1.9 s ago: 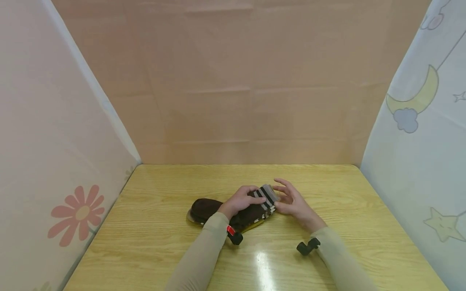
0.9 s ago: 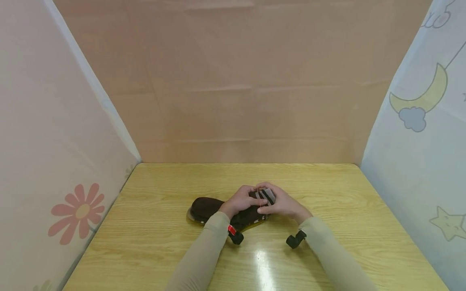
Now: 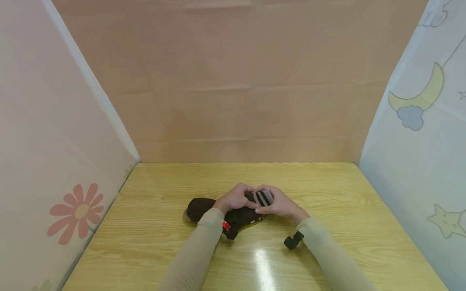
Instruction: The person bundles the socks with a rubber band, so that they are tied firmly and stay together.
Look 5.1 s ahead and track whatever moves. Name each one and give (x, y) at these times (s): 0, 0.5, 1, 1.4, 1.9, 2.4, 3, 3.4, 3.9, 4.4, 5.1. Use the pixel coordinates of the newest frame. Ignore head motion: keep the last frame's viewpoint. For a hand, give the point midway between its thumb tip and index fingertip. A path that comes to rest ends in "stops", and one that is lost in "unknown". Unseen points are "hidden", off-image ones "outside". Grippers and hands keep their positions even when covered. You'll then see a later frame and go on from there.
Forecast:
thin rubber band: hidden hidden (260, 199) (262, 201) (265, 203) (266, 203) (272, 203) (267, 204) (263, 202) (257, 203) (256, 202)
right hand: (258, 204) (262, 203) (269, 202) (273, 200) (274, 201) (273, 199) (272, 193) (265, 194) (265, 193) (258, 206) (257, 205)

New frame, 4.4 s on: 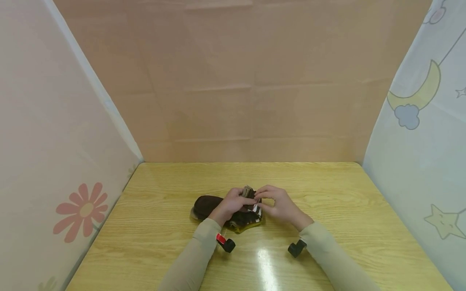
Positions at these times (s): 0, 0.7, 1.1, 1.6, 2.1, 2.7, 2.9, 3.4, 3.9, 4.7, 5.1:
right hand: (259, 204) (258, 204) (259, 204) (259, 206) (260, 205) (270, 215) (273, 217) (270, 209) (270, 207) (272, 193) (261, 202)

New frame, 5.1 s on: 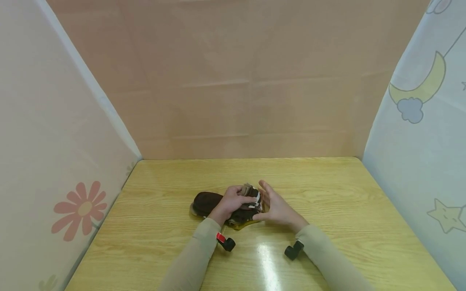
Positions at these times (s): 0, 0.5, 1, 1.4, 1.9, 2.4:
thin rubber band: (262, 202) (263, 202) (267, 198) (270, 197) (267, 199) (264, 202)
left hand: (260, 197) (260, 193) (260, 192) (268, 197) (270, 203) (260, 199)
right hand: (260, 199) (259, 198) (265, 192) (268, 191) (264, 197) (263, 204)

